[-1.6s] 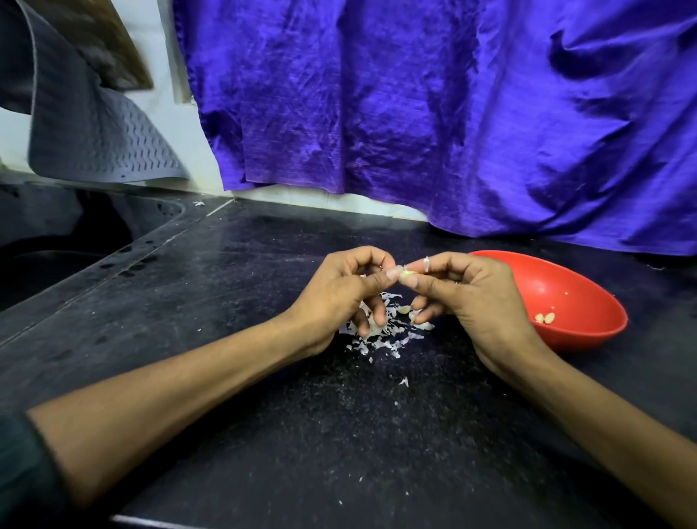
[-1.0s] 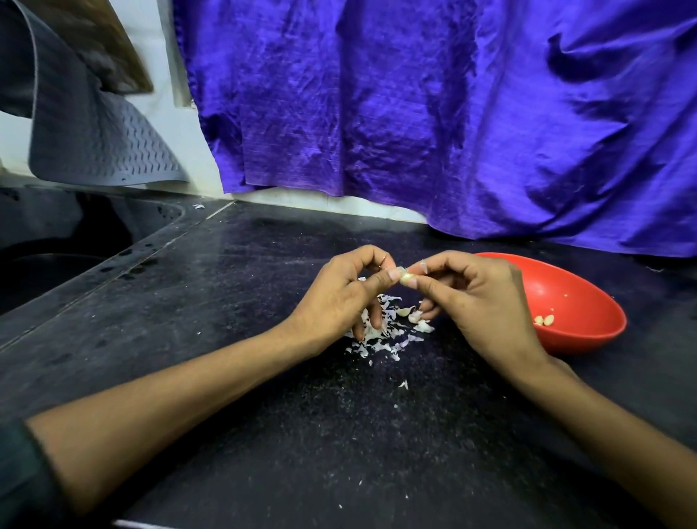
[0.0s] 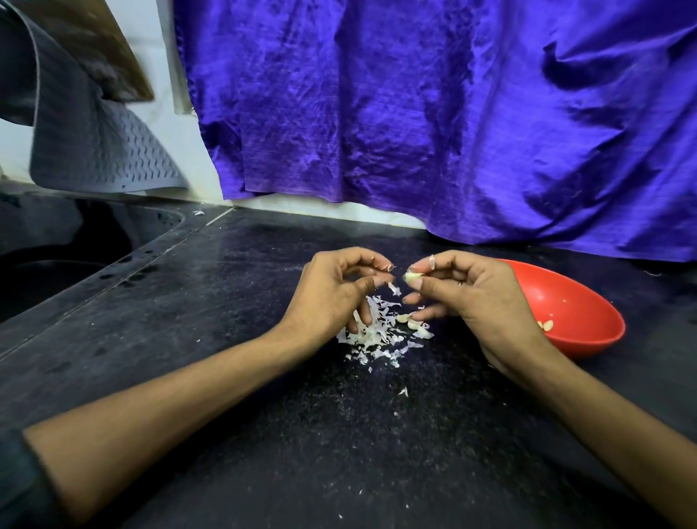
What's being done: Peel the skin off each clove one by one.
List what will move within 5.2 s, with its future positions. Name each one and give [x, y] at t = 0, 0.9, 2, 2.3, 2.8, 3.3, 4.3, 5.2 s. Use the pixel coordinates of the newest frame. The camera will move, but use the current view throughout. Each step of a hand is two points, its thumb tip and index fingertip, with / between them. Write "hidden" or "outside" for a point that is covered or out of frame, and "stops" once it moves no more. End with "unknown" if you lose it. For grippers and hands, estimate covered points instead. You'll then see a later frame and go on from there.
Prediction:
small garlic clove: [412, 277] [404, 287] [404, 278] [400, 281] [401, 283] [398, 287] [398, 287] [403, 282]
left hand: [389, 278]/[390, 271] [404, 283]/[407, 289] [401, 281]/[403, 281] [396, 276]/[393, 278] [396, 274]/[395, 280] [397, 275]/[390, 287] [384, 276]/[394, 275] [400, 280]/[397, 280]
right hand: [409, 283]/[411, 274] [406, 291]/[399, 257] [411, 292]/[402, 269] [408, 288]/[396, 279] [410, 288]/[397, 281] [402, 288]/[389, 281] [396, 298]/[393, 280] [398, 295]/[400, 286]

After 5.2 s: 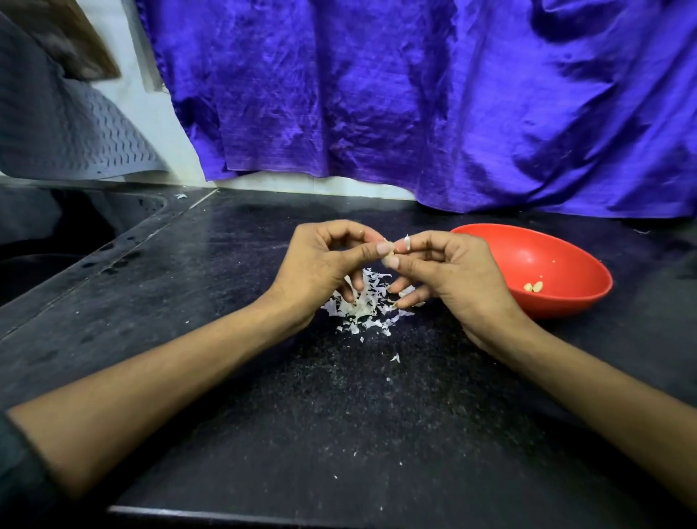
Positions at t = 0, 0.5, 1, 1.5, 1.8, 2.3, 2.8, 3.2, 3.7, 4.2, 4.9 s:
small garlic clove: [390, 250] [388, 256] [388, 257] [391, 249] [402, 233] [395, 234] [397, 231] [395, 235] [390, 237] [390, 244] [392, 246]
left hand: [387, 249]/[384, 249] [385, 246]/[381, 251] [387, 245]/[382, 254] [386, 239]/[381, 251] [381, 234]/[374, 242] [381, 250]/[380, 254] [360, 254]/[384, 245] [383, 251]/[397, 239] [384, 241]/[394, 243] [384, 249]/[393, 251] [387, 249]/[393, 248]
right hand: [386, 263]/[388, 254] [386, 263]/[386, 256] [386, 265]/[384, 260] [389, 258]/[388, 249] [399, 245]/[398, 235] [401, 243]/[394, 229] [399, 237]/[394, 229] [399, 242]/[393, 231] [398, 241]/[392, 237] [401, 248]/[393, 245] [400, 241]/[392, 242]

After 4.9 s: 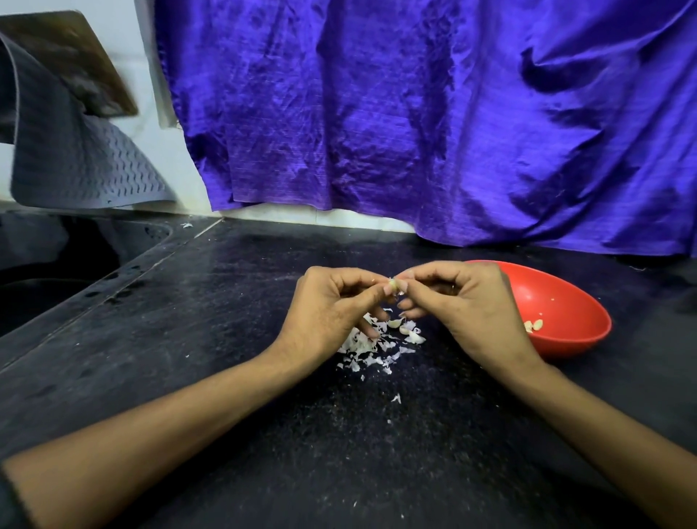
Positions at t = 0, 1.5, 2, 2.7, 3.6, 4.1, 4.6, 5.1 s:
small garlic clove: [393, 285] [378, 270] [379, 271] [385, 275] [394, 281] stops
left hand: [389, 287]/[395, 286] [375, 271]/[379, 275] [376, 271]/[381, 274] [381, 277]/[385, 278] [390, 285]/[390, 290] [389, 281]/[395, 286] [387, 285]/[395, 269] [391, 289]/[393, 281]
right hand: [401, 280]/[393, 281] [393, 296]/[407, 294] [403, 285]/[395, 273] [400, 287]/[400, 257] [392, 296]/[388, 285] [398, 286]/[388, 275] [399, 292]/[389, 284] [397, 288]/[392, 290]

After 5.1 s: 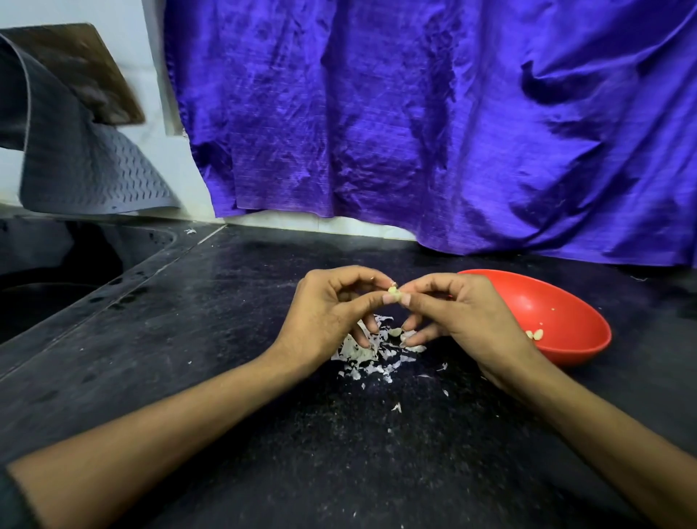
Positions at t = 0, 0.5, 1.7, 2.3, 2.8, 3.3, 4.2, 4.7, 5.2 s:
small garlic clove: [393, 291] [385, 286] [386, 286] [388, 300] [396, 297] [396, 298] [395, 297] [400, 290] [406, 279]
left hand: [392, 297]/[394, 290] [391, 295]/[389, 279] [391, 294]/[391, 289] [400, 308]/[379, 252] [390, 301]/[381, 252] [389, 301]/[364, 274] [388, 300]/[359, 274] [378, 289]/[349, 270] [385, 294]/[381, 290]
right hand: [398, 297]/[393, 299] [402, 287]/[397, 289] [389, 311]/[394, 283] [391, 306]/[386, 299] [398, 298]/[393, 294] [397, 302]/[392, 299] [397, 299]/[389, 299] [398, 290]/[389, 292] [410, 284]/[391, 284]

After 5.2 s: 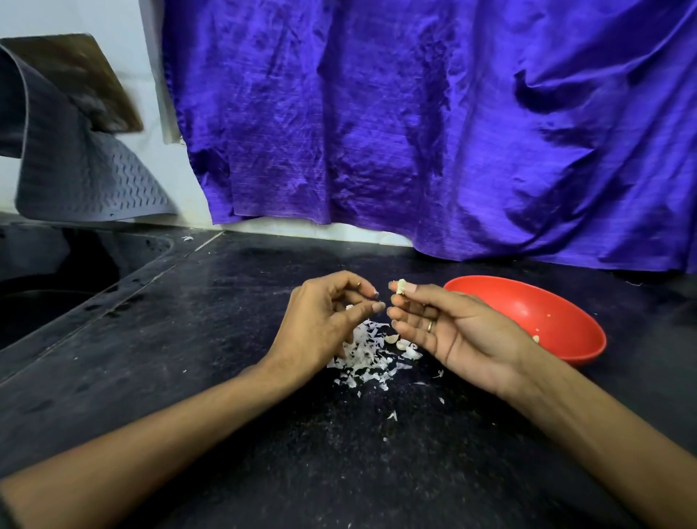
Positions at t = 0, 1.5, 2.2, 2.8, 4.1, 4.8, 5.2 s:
small garlic clove: [401, 287] [387, 311] [396, 293] [387, 305] [491, 293] hidden hidden
left hand: [380, 302]/[376, 297] [386, 303]/[381, 307] [374, 296]/[366, 294] [371, 303]/[372, 296] [461, 293]/[464, 280] [382, 301]/[392, 295] [362, 314]/[377, 307]
right hand: [405, 291]/[386, 291] [384, 320]/[370, 316] [400, 300]/[376, 294] [387, 313]/[373, 305] [482, 293]/[483, 290] [425, 303]/[407, 301] [390, 333]/[379, 333]

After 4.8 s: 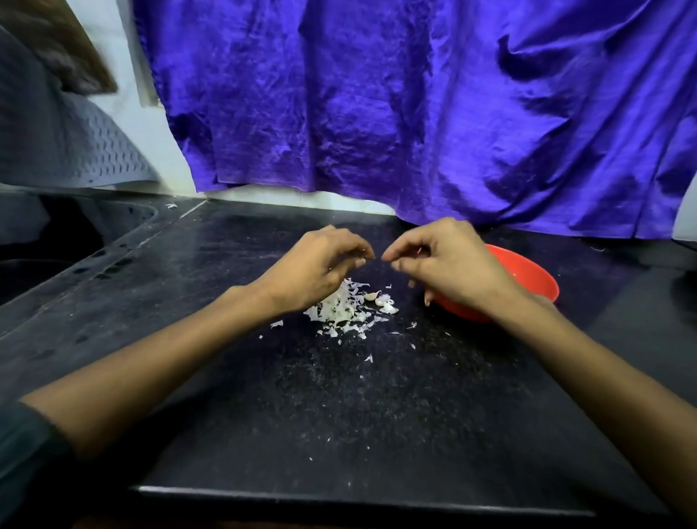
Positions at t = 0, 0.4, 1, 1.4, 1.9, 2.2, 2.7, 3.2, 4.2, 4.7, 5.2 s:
small garlic clove: [371, 296] [367, 295] [372, 283] [373, 274] [370, 267] [368, 271] [363, 276] [372, 268] [368, 277] [369, 272] [368, 271]
left hand: [361, 260]/[370, 255] [343, 273]/[357, 267] [351, 271]/[361, 264] [367, 269]/[375, 262] [367, 267]/[364, 265] [367, 268]/[356, 238] [363, 268]/[330, 245] [359, 262]/[334, 246] [371, 274]/[357, 253] [364, 266]/[365, 254] [366, 268]/[361, 252]
right hand: [400, 261]/[383, 259] [368, 290]/[359, 291] [376, 282]/[362, 276] [375, 281]/[381, 253] [375, 278]/[368, 272] [370, 281]/[367, 276] [365, 286]/[359, 284] [366, 277]/[365, 281] [364, 287]/[360, 277] [371, 278]/[369, 276] [372, 277]/[367, 272]

